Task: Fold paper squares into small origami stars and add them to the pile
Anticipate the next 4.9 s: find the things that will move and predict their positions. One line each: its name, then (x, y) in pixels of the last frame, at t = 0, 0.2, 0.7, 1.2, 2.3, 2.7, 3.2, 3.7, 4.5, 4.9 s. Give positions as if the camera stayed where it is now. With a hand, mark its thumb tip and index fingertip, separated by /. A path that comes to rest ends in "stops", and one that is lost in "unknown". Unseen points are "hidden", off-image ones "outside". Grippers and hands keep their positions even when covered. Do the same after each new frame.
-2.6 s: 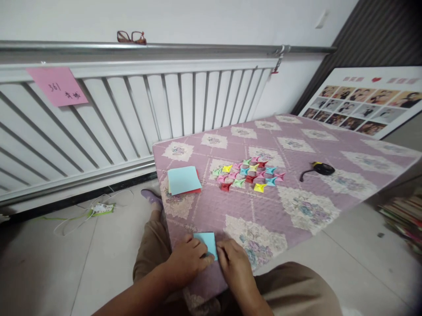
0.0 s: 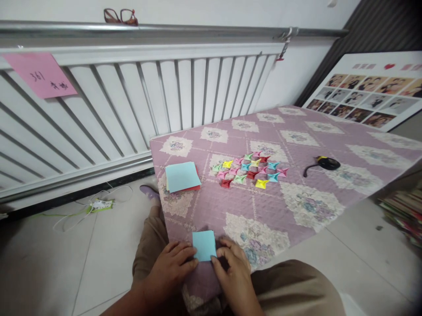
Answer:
left hand: (194, 269)/(198, 263) (194, 270)/(198, 263) (193, 269)/(197, 262) (193, 269)/(198, 263) (195, 269)/(198, 262) (193, 268)/(195, 263) (215, 290)/(213, 254) (215, 300)/(213, 259) (205, 295)/(203, 259) (202, 293)/(199, 258)
right hand: (217, 256)/(216, 256) (219, 255)/(219, 258) (219, 254)/(221, 257) (218, 266)/(210, 259) (216, 279)/(209, 258) (214, 290)/(208, 259) (224, 276)/(217, 257) (213, 256)/(209, 236) (203, 256)/(198, 229) (223, 283)/(216, 253)

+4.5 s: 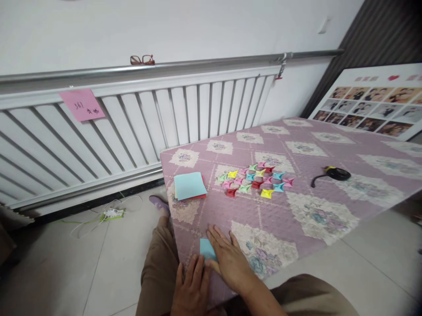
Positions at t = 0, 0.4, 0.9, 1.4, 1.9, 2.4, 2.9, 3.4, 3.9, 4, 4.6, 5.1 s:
light blue folded paper: (208, 249) (212, 253) (210, 252) (217, 248) (220, 255) (217, 253) (216, 251) stops
left hand: (212, 305)/(209, 266) (208, 302)/(205, 264) (205, 308)/(202, 265) (196, 270)/(200, 254) (207, 270)/(214, 270) (198, 268)/(205, 266) (197, 258)/(196, 263) (196, 258)/(194, 261) (196, 254)/(194, 258) stops
right hand: (208, 262)/(203, 235) (229, 293)/(221, 260) (218, 258)/(219, 252) (230, 262)/(224, 264) (224, 275)/(219, 265) (224, 270)/(218, 270) (221, 264)/(221, 270) (220, 259)/(222, 267) stops

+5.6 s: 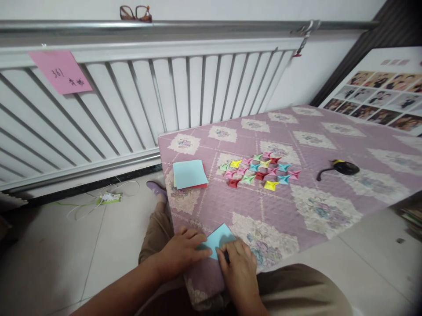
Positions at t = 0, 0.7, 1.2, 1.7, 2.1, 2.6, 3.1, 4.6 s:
light blue folded paper: (218, 240) (220, 241) (220, 243) (219, 244) (220, 250) (227, 252) (234, 258) (216, 244)
left hand: (204, 257)/(211, 253) (196, 259)/(203, 254) (185, 259)/(194, 251) (189, 259)/(195, 251) (207, 261)/(206, 256) (215, 260)/(218, 252) (212, 244)/(218, 247) (228, 227)/(235, 231)
right hand: (220, 248)/(222, 253) (219, 272)/(215, 259) (229, 273)/(221, 262) (228, 242)/(229, 221) (230, 235)/(223, 224) (237, 243)/(236, 242) (245, 242)/(244, 247) (229, 255)/(222, 242)

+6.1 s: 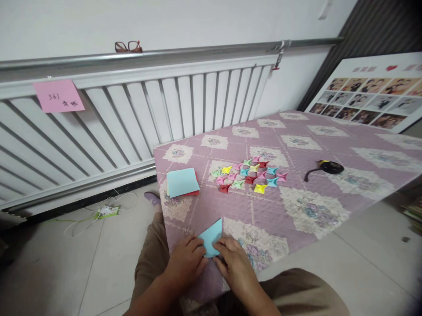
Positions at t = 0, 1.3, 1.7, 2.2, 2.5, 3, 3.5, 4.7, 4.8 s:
left hand: (205, 259)/(207, 253) (197, 239)/(195, 244) (199, 237)/(193, 241) (200, 237)/(193, 240) (200, 237)/(193, 239) (198, 236)/(192, 237) (205, 247)/(213, 244) (186, 249)/(195, 243) (185, 249)/(194, 243)
right hand: (219, 257)/(211, 246) (216, 247)/(219, 254) (216, 243)/(219, 252) (215, 243)/(219, 251) (216, 243)/(219, 251) (216, 244)/(219, 252) (220, 244)/(217, 247) (221, 263)/(216, 254) (222, 263)/(217, 254)

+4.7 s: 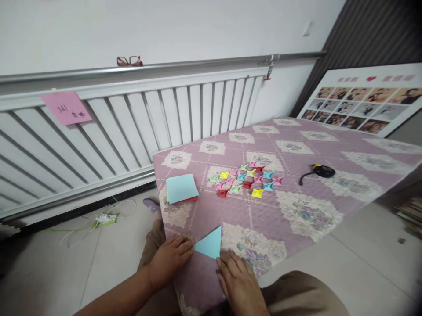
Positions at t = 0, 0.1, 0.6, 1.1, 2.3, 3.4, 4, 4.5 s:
light blue folded paper: (210, 243) (211, 244) (212, 243) (216, 245) (222, 256) (218, 242) (220, 231) (220, 235)
left hand: (186, 256)/(195, 249) (185, 256)/(194, 250) (193, 249)/(195, 236) (208, 247)/(207, 233) (210, 258)/(212, 250) (206, 245)/(213, 245) (206, 230)/(208, 224) (217, 239)/(216, 244)
right hand: (222, 269)/(216, 260) (222, 269)/(217, 260) (222, 266)/(217, 260) (225, 233)/(224, 240) (225, 229)/(223, 222) (229, 228)/(225, 234) (225, 232)/(226, 239) (221, 243)/(218, 242)

